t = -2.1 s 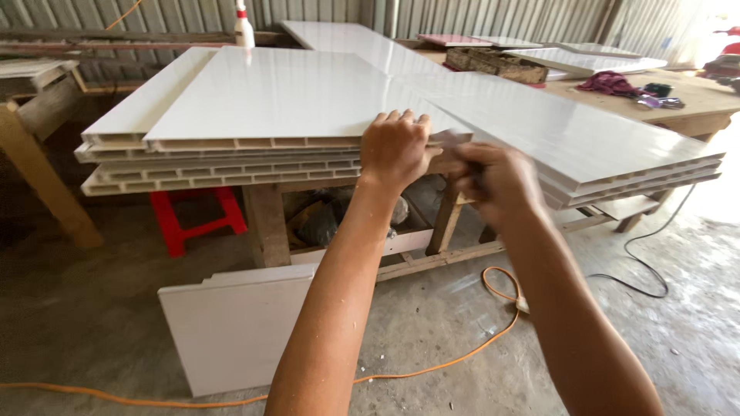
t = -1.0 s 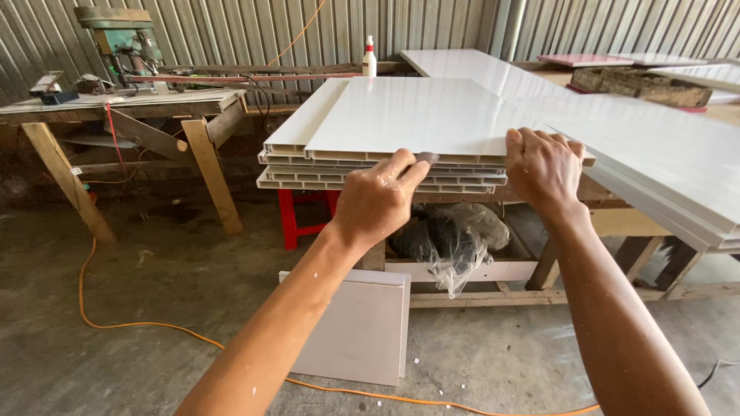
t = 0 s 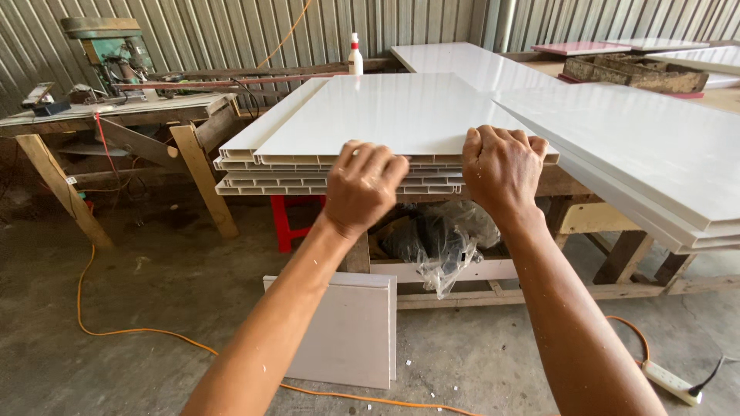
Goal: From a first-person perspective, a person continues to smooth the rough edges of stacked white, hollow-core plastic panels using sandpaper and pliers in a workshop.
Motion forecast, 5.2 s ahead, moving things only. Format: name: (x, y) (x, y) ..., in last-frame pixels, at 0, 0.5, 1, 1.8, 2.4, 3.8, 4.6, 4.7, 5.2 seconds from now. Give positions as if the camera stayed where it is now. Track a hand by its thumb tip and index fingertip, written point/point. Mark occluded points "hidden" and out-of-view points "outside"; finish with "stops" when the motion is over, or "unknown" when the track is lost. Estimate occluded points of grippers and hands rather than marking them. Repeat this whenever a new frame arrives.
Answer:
folded dark sandpaper: hidden hidden (397, 158) hidden hidden (399, 176) (411, 170) (418, 169) (416, 175)
left hand: (402, 164)/(399, 172) (406, 163)/(409, 171) (390, 173)/(392, 180) (416, 168)/(414, 177) (401, 167)/(408, 175) (392, 183)/(406, 179) (403, 172)/(404, 176) (409, 170)/(409, 176) (396, 175)/(404, 182)

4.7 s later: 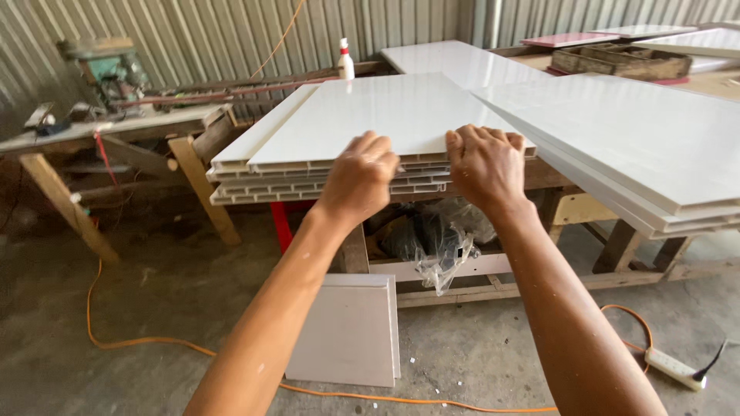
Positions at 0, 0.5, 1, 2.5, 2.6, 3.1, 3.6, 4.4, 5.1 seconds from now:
folded dark sandpaper: (397, 169) (394, 175) hidden (258, 176) (261, 173) (279, 178) (281, 167) (297, 164) (232, 160)
left hand: (389, 171)/(390, 176) (375, 176)/(384, 182) (293, 165)/(302, 171) (278, 179)/(270, 174) (279, 177)/(272, 174) (265, 180)/(285, 176) (286, 172)/(280, 168) (297, 168)/(289, 168) (258, 177)/(238, 155)
right hand: (450, 141)/(457, 154) (445, 142)/(456, 153) (445, 141)/(457, 154) (455, 142)/(462, 159) (456, 142)/(461, 160) (453, 142)/(460, 157) (450, 141)/(457, 154) (450, 145)/(455, 157) (491, 203)/(491, 176)

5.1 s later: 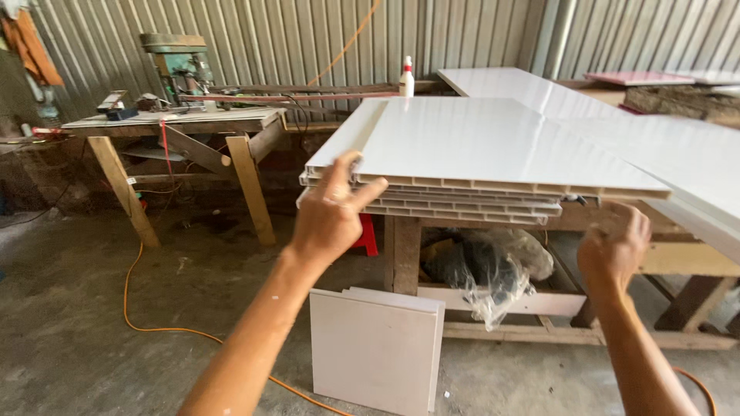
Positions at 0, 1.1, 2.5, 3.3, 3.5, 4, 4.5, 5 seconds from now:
folded dark sandpaper: (354, 168) (356, 153) (339, 158) (345, 162) stops
silver and black utility knife: hidden (610, 201) (445, 203) (422, 182) (418, 182) (412, 181) (420, 182) (422, 182)
left hand: (376, 188)/(361, 163) (369, 184)/(377, 180) (344, 181)/(373, 157) (361, 195)/(372, 162) (363, 188)/(373, 164) (372, 182)/(373, 164) stops
right hand: (600, 243)/(604, 214) (620, 225)/(610, 225) (436, 226)/(432, 200) (395, 183)/(407, 172) (391, 186)/(406, 174) (387, 183)/(400, 169) (404, 193)/(409, 171) (409, 190)/(415, 173)

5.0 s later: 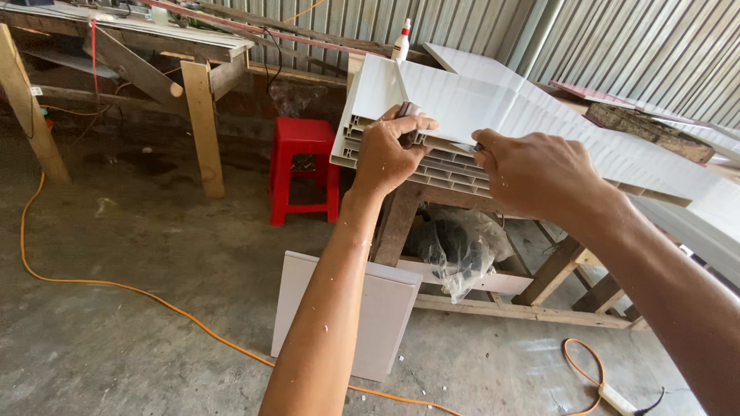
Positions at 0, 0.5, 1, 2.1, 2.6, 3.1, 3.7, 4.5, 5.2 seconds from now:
folded dark sandpaper: (408, 116) (410, 114) (409, 114) (405, 91) (458, 153) hidden hidden hidden hidden
silver and black utility knife: (499, 156) (502, 154) (509, 160) (630, 151) (603, 159) (599, 159) stops
left hand: (436, 147)/(437, 126) (438, 145)/(438, 129) (433, 141)/(441, 126) (403, 108)/(420, 79) (439, 165)/(453, 163) (432, 161)/(439, 166) (442, 162)/(446, 167) (432, 162)/(440, 167) (438, 157)/(445, 161)
right hand: (491, 163)/(485, 146) (491, 157)/(484, 151) (492, 163)/(483, 151) (582, 146)/(579, 128) (572, 146)/(558, 142) (568, 148)/(555, 145) (571, 149)/(557, 145) (566, 150)/(553, 145) (563, 150)/(552, 144)

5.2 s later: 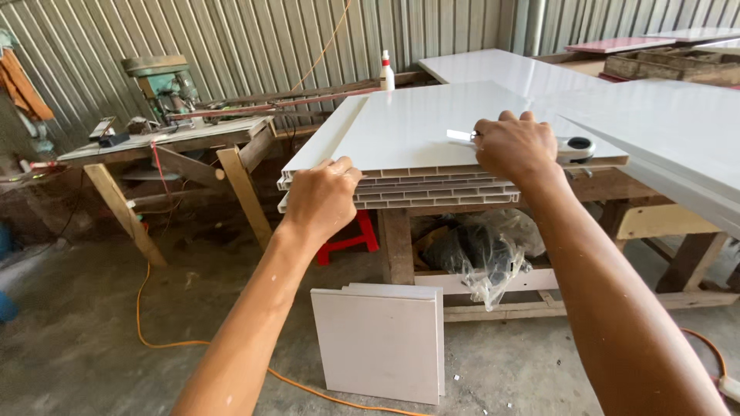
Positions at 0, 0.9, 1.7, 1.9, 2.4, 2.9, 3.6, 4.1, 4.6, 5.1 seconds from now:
folded dark sandpaper: hidden (357, 174) (356, 171) (355, 172) (276, 142) (360, 152) stops
silver and black utility knife: (521, 143) (522, 143) (519, 141) (518, 143) (518, 140) (653, 149) hidden hidden (569, 172) (569, 172)
left hand: (340, 190)/(354, 190) (345, 190)/(350, 191) (341, 191)/(348, 192) (341, 187)/(347, 192) (293, 175)/(304, 145) (364, 190)/(360, 169) (367, 179)/(360, 165) (372, 182)/(363, 168) (372, 181)/(365, 169) (362, 180)/(360, 173)
right hand: (481, 143)/(479, 139) (485, 139)/(479, 138) (475, 142)/(477, 137) (477, 139)/(476, 137) (482, 143)/(478, 143) (636, 111)/(637, 122) (554, 150)/(548, 148) (578, 120)/(574, 117) (495, 213)/(469, 182) (490, 193)/(473, 182)

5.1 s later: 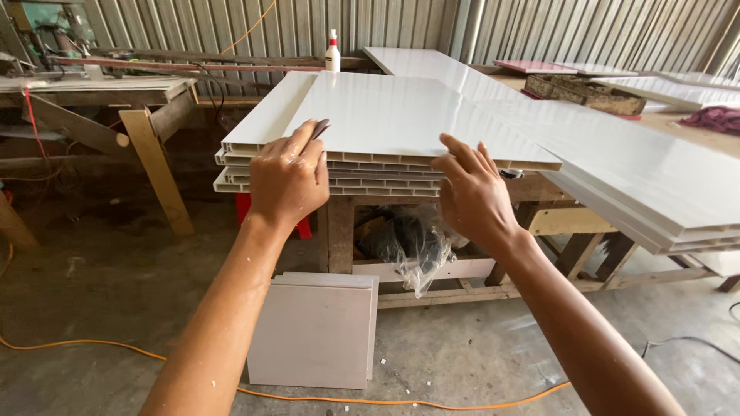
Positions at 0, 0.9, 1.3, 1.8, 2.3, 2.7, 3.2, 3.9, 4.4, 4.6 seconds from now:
folded dark sandpaper: (319, 128) (422, 137) (419, 134) (409, 138) (420, 134) (413, 135) stops
silver and black utility knife: (502, 173) hidden hidden (591, 164) (613, 155) (565, 186) (485, 172) (463, 173) stops
left hand: (322, 161)/(320, 153) (419, 169)/(417, 154) (421, 164)/(415, 155) (402, 170)/(424, 168) (410, 173)/(431, 170) (403, 169)/(418, 150) (415, 169)/(403, 155) (402, 156)/(396, 154) stops
right hand: (448, 187)/(433, 175) (519, 185)/(531, 177) (529, 177)/(549, 149) (621, 193)/(600, 189) (614, 199)/(589, 161) (559, 194)/(535, 169) (478, 184)/(458, 164) (437, 170)/(444, 151) (438, 170)/(441, 153) (439, 169)/(445, 158)

